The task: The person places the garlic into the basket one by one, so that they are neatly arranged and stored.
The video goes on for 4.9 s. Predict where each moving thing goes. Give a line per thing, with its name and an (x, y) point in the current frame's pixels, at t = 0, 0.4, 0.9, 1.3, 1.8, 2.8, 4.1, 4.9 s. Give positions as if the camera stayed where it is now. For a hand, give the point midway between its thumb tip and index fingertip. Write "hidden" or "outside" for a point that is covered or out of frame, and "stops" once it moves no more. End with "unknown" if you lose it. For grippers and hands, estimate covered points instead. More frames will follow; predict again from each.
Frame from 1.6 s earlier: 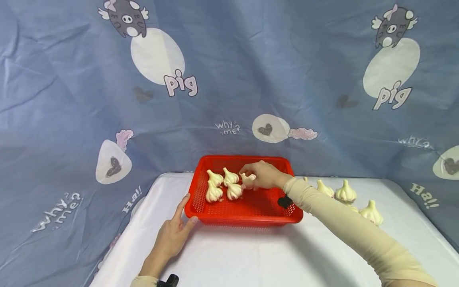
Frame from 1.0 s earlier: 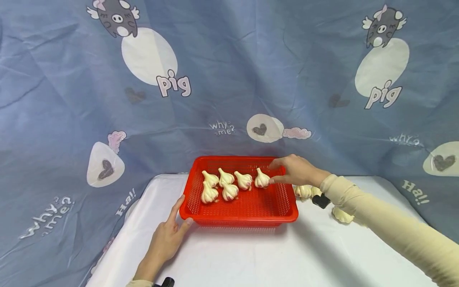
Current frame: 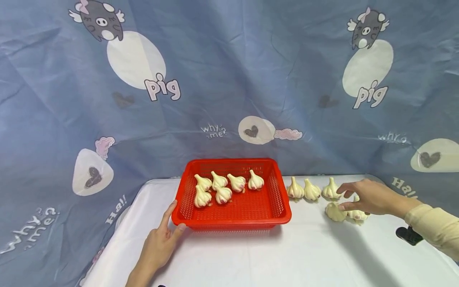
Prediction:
white garlic bulb: (335, 211) (335, 211) (335, 211) (334, 213) (333, 213) (330, 212) (305, 177) (278, 170)
right hand: (332, 202) (341, 211) (333, 216) (333, 215) (331, 215) (327, 212) (303, 177) (280, 169)

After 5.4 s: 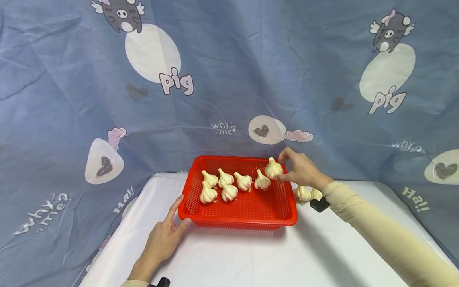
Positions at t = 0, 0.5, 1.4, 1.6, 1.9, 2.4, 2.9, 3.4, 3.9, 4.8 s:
white garlic bulb: (273, 170) (259, 173) (247, 182) (245, 184) (245, 187) (246, 191) (246, 194) stops
right hand: (272, 170) (257, 175) (244, 183) (242, 186) (242, 189) (243, 194) (242, 196) (241, 196) (249, 184) (329, 174)

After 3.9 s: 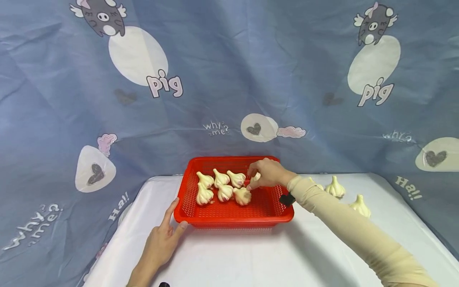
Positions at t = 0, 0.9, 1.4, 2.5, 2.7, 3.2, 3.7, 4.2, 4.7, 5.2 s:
white garlic bulb: (359, 208) (359, 208) (359, 208) (359, 208) (355, 208) (355, 208) (356, 205) (347, 190) (326, 179) (303, 178)
right hand: (244, 183) (323, 169) (354, 191) (352, 209) (350, 208) (350, 208) (350, 205) (339, 188) (319, 177) (299, 176)

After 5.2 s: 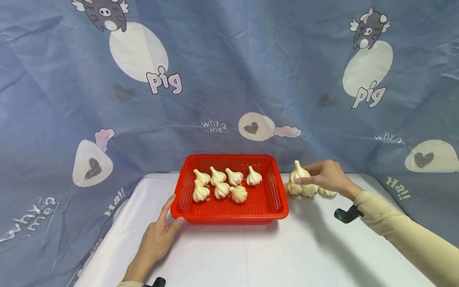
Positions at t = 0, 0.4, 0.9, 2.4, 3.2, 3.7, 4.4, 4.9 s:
white garlic bulb: (299, 175) (285, 173) (266, 173) (256, 189) stops
right hand: (294, 175) (279, 173) (262, 174) (252, 189) (251, 191) (251, 191) (251, 190) (263, 178)

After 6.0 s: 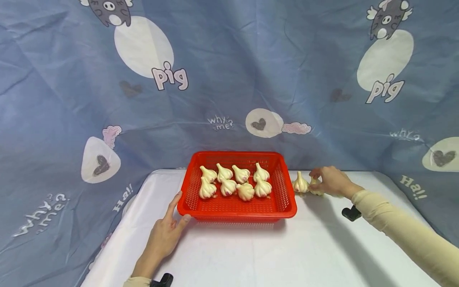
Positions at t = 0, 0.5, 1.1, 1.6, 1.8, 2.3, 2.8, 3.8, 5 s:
white garlic bulb: (301, 184) (301, 184) (297, 183) (296, 183) (296, 183) (297, 180) (303, 168) (283, 167) (250, 183)
right hand: (304, 183) (299, 187) (294, 186) (293, 186) (293, 186) (294, 182) (300, 170) (281, 171) (249, 185)

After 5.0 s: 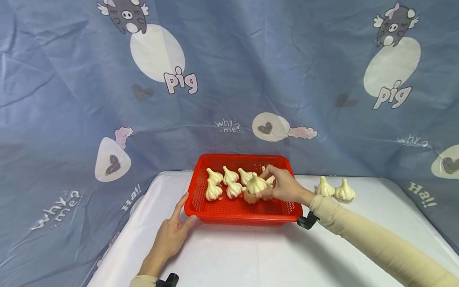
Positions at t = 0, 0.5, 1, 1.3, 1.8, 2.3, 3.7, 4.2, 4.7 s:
white garlic bulb: (256, 185) (251, 187) (236, 190) (232, 196) (222, 203) (221, 206) stops
right hand: (255, 188) (249, 188) (236, 192) (229, 197) (220, 204) (220, 208) (231, 194) (252, 183) (287, 176)

